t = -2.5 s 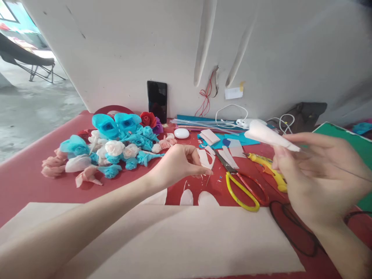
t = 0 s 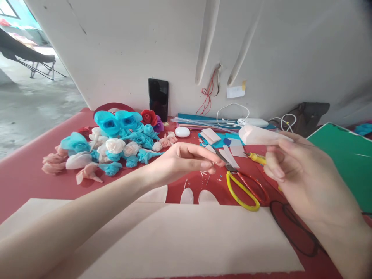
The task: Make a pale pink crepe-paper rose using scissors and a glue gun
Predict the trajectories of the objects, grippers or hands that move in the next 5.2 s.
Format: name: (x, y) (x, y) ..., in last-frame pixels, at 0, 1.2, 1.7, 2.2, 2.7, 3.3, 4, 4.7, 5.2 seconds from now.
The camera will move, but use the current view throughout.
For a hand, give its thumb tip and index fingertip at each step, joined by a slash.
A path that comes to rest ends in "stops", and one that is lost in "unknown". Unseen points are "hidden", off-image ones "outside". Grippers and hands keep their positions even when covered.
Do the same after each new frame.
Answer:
pale pink paper rose on a wire stem: (259, 136) (223, 224) (215, 258) (215, 260) (211, 187) (219, 167) (215, 178) (246, 197) (243, 181)
left hand: (214, 164)/(220, 164) (193, 201)/(199, 206) (194, 199)/(196, 208) (196, 179)/(200, 176) (205, 164)/(211, 160) (232, 177)/(235, 173) (222, 187)/(225, 184) (238, 194)/(242, 190) (237, 192)/(237, 186)
right hand: (277, 140)/(273, 142) (229, 209)/(225, 206) (221, 248)/(216, 242) (221, 248)/(214, 242) (223, 187)/(222, 182) (235, 180)/(235, 159) (226, 191)/(227, 198) (228, 189)/(222, 187) (227, 186)/(227, 195)

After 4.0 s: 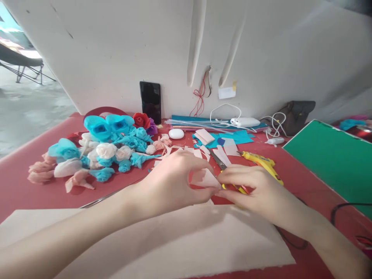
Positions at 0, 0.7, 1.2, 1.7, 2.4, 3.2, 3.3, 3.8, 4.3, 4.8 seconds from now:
pale pink paper rose on a wire stem: (206, 179) (234, 196) (231, 180) (220, 167) (234, 178) (180, 208) (180, 209) (202, 201) (235, 224) (230, 191)
left hand: (212, 187)/(215, 184) (227, 193)/(230, 190) (225, 192)/(225, 186) (222, 186)/(217, 181) (202, 168)/(201, 165) (137, 198)/(151, 191) (136, 197)/(145, 194) (131, 196)/(138, 202) (140, 197)/(144, 193) (138, 190)/(136, 195)
right hand: (216, 191)/(218, 198) (217, 190)/(212, 188) (217, 186)/(217, 196) (211, 193)/(218, 194) (222, 184)/(218, 182) (177, 235)/(180, 242) (176, 233)/(179, 242) (189, 234)/(186, 235) (214, 205)/(210, 200) (210, 199)/(213, 198)

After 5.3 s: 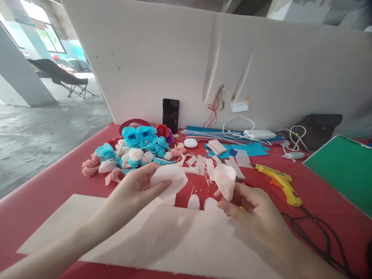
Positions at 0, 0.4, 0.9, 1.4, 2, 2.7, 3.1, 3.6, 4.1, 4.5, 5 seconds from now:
pale pink paper rose on a wire stem: (225, 181) (250, 190) (246, 189) (235, 187) (228, 173) (228, 173) (228, 172) (229, 172) stops
large pale pink paper petal: (169, 179) (224, 170) (229, 176) (226, 174) (225, 158) stops
left hand: (174, 175)/(165, 186) (226, 170)/(218, 176) (235, 197)/(250, 193) (240, 195)/(242, 197) (239, 188)/(225, 201) (238, 184)/(224, 204) (238, 184)/(223, 202) (236, 188)/(219, 201) (238, 185)/(227, 198) (237, 187)/(227, 197) (239, 188)/(238, 193)
right hand: (217, 201)/(220, 207) (230, 199)/(233, 214) (231, 196)/(234, 211) (228, 198)/(234, 210) (227, 198)/(219, 190) (229, 197)/(223, 200) (230, 193)/(234, 205) (232, 193)/(237, 204) (231, 191)/(236, 201) (230, 192)/(232, 199) (244, 184)/(244, 211)

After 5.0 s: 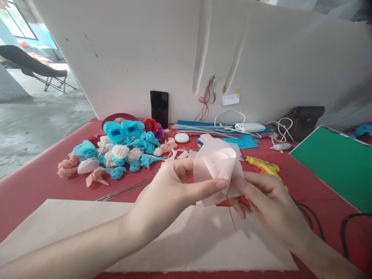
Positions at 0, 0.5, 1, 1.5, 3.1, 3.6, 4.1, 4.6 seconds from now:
pale pink paper rose on a wire stem: (221, 166) (218, 164) (217, 160) (217, 158) (214, 158) (218, 166) (224, 175) (217, 185)
large pale pink paper petal: (213, 150) (212, 148) (213, 145) (213, 143) (213, 145) (217, 151) (212, 178) (209, 173)
left hand: (227, 182)/(227, 188) (226, 176)/(225, 184) (225, 172)/(230, 187) (223, 171)/(221, 188) (222, 168)/(221, 180) (223, 178)/(222, 183) (222, 205)/(226, 203) (231, 218)/(231, 207)
right hand: (233, 178)/(234, 206) (230, 174)/(236, 204) (233, 177)/(244, 210) (219, 189)/(218, 207) unknown

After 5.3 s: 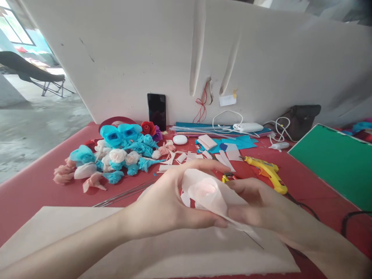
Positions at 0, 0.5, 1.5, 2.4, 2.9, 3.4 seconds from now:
pale pink paper rose on a wire stem: (209, 194) (209, 198) (205, 193) (202, 192) (203, 195) (202, 207)
large pale pink paper petal: (201, 183) (222, 186) (232, 193) (233, 182) (232, 180) (229, 190)
left hand: (228, 225)/(228, 172) (216, 210)/(239, 177) (213, 198)/(219, 207) (217, 198)/(218, 204) (223, 215)/(212, 137) (221, 223)/(222, 145)
right hand: (219, 212)/(214, 214) (222, 208)/(213, 207) (220, 204)/(219, 205) (219, 207)/(223, 202) (222, 209)/(211, 192) (222, 214)/(224, 217)

